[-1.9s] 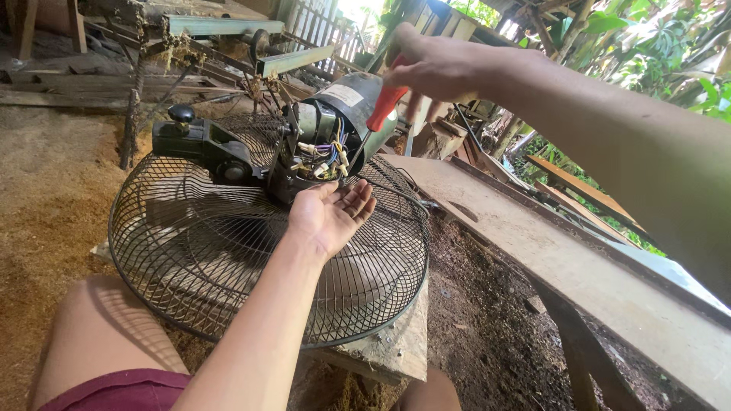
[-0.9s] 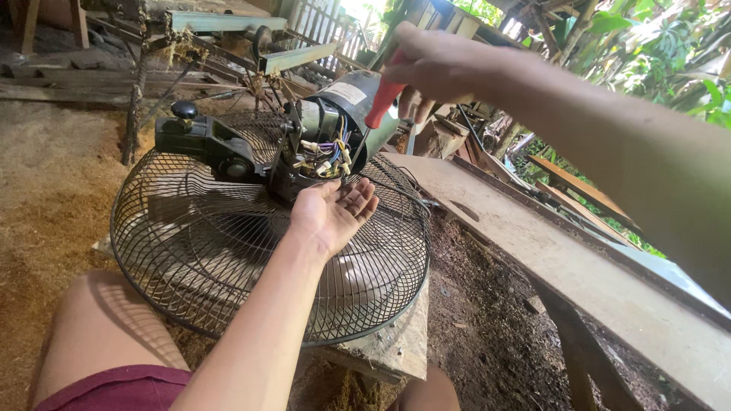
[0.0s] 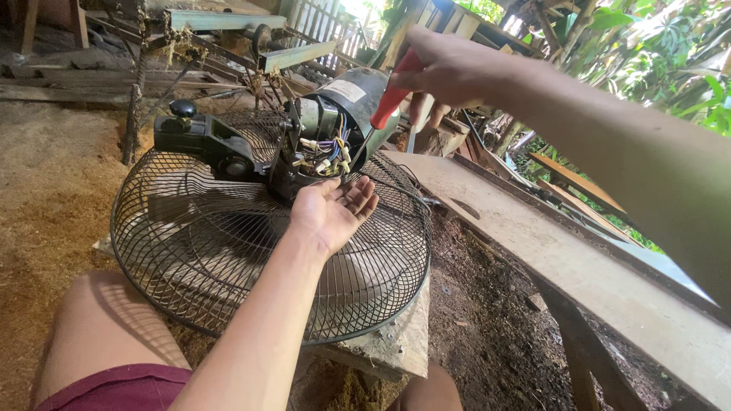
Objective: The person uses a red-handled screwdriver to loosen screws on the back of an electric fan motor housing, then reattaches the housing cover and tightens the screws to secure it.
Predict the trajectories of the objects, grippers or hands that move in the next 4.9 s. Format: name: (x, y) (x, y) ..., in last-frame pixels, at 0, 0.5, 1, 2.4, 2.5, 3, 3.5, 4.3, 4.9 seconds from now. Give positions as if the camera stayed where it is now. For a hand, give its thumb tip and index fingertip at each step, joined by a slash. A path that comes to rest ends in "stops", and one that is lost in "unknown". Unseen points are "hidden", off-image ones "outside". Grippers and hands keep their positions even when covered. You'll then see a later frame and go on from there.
right hand: (389, 77)/(397, 82) (390, 78)/(409, 87) (390, 77)/(413, 98) (381, 94)/(392, 96) (387, 98)/(393, 100) (382, 92)/(406, 102) (393, 92)/(407, 101) (389, 74)/(414, 81) (400, 85)/(419, 97)

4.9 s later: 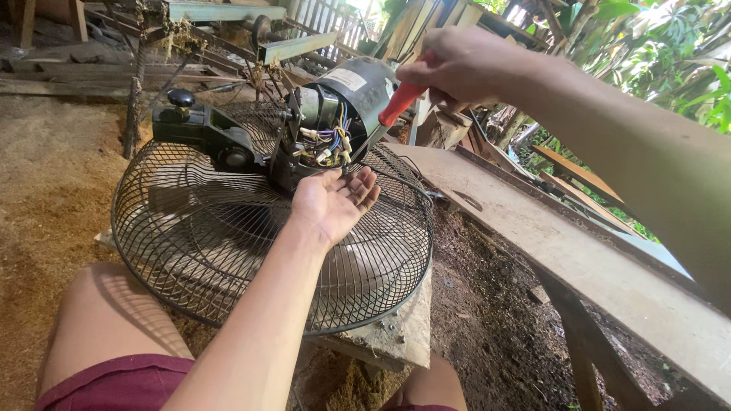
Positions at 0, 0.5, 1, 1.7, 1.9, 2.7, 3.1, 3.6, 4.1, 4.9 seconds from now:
right hand: (403, 75)/(422, 88) (385, 62)/(424, 94) (396, 79)/(426, 100) (378, 68)/(396, 66) (386, 74)/(403, 65) (408, 98)/(445, 103) (412, 93)/(420, 79) (408, 101)/(410, 94) (395, 118)/(421, 105) (398, 117)/(411, 109)

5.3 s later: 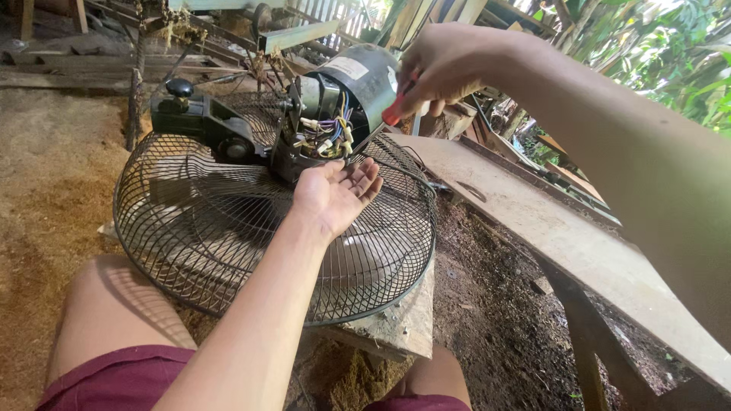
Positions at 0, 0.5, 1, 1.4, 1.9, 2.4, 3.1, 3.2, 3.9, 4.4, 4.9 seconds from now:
red-handled screwdriver: (392, 114) (388, 114) (383, 116) (388, 117) (389, 116) (386, 122) (387, 122) (387, 120) (418, 163) (414, 208) (381, 191)
right hand: (393, 117)/(409, 103) (391, 110)/(408, 94) (390, 113)/(395, 105) (395, 112)/(402, 109) (389, 109)/(409, 104) (389, 123)/(395, 118) (393, 125)/(400, 118) (394, 119)/(402, 113) (405, 158)/(422, 182) (403, 188)/(398, 204) (379, 182)/(372, 184)

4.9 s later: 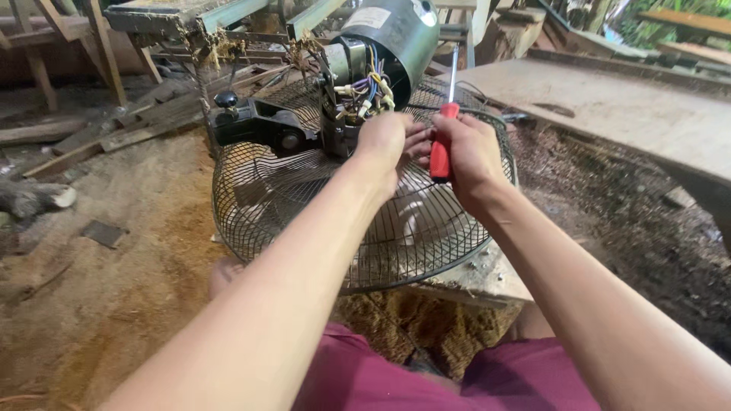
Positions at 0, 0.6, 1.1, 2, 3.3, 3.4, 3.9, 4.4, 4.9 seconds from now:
red-handled screwdriver: (444, 128) (445, 120) (445, 122) (445, 120) (442, 111) (443, 106) (423, 112) (420, 108) (423, 116)
dark green motor housing cover: (394, 37) (409, 32) (404, 23) (404, 18) (389, 29) (389, 28) (395, 49) (393, 49) (384, 44)
left hand: (406, 120)/(417, 121) (356, 20)/(363, 32) (402, 68)/(340, 22) (408, 57)/(366, 24) (337, 35)/(317, 31) (329, 35)/(320, 38) (322, 37)/(332, 50) (325, 45)/(327, 56) (324, 48)/(328, 62)
right hand: (439, 118)/(432, 124) (434, 122)/(432, 127) (436, 121)/(431, 127) (433, 124)/(429, 129) (432, 114)/(424, 118) (431, 109)/(424, 113) (421, 88)/(415, 99) (421, 66)/(408, 87) (419, 69)/(410, 88)

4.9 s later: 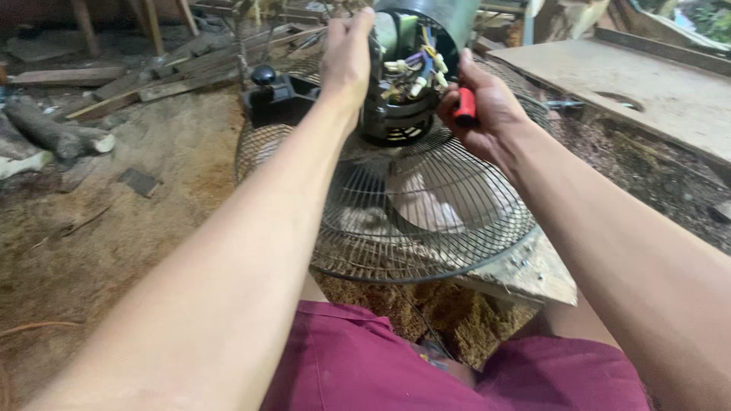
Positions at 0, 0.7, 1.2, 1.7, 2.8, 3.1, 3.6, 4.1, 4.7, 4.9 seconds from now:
red-handled screwdriver: (466, 100) (473, 95) (468, 109) (473, 94) (482, 80) (485, 80) (489, 79) (481, 80) (491, 101) (501, 83)
dark green motor housing cover: (434, 16) (431, 4) outside (434, 3) outside (424, 1) (427, 6) outside (464, 7) (471, 9)
left hand: (364, 17)/(367, 33) (362, 27)/(369, 13) (360, 24)/(373, 25) (360, 17)/(370, 20) (372, 4)/(374, 6) (346, 21)/(365, 27) outside/(390, 19) outside/(390, 12) (371, 7)/(382, 1) (370, 10)/(381, 12)
right hand: (468, 47)/(454, 67) (465, 60)/(463, 72) (475, 53)/(461, 78) (484, 44)/(466, 65) (463, 64)/(462, 68) (464, 69)/(463, 82) (474, 65)/(466, 77) (492, 45)/(459, 73) (515, 56)/(481, 68) (532, 27)/(486, 52)

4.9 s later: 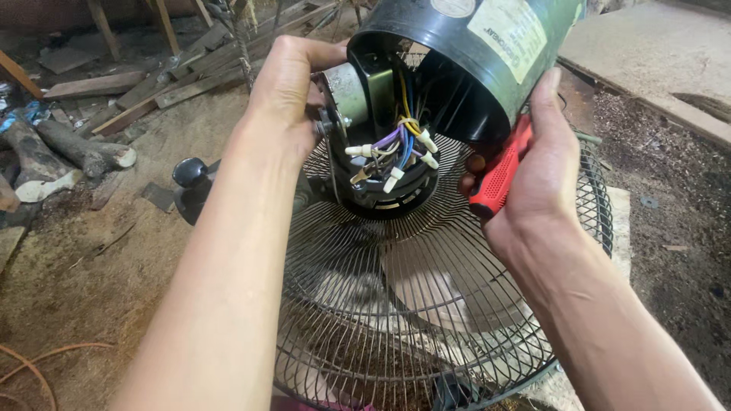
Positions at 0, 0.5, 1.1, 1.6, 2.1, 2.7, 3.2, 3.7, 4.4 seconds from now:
red-handled screwdriver: (515, 146) (510, 138) (484, 136) (482, 126) (487, 89) (535, 96) (561, 100) (476, 64) (481, 109)
dark green motor housing cover: (471, 43) (463, 42) (425, 48) (414, 62) (410, 42) (453, 58) (425, 60) (377, 54) (386, 78)
left hand: (333, 53)/(351, 47) (334, 43)/(346, 58) (337, 42)/(354, 59) outside/(335, 8) outside/(327, 11) (340, 4)/(333, 14) (324, 21)/(321, 12) (325, 19)/(302, 26) (346, 77)/(334, 81)
right hand: (561, 70)/(493, 102) (542, 70)/(492, 85) (504, 72)/(466, 90) (497, 32)/(450, 45) outside/(472, 17) (517, 15)/(471, 23) (563, 61)/(559, 65) outside/(452, 6) (509, 6)/(443, 43)

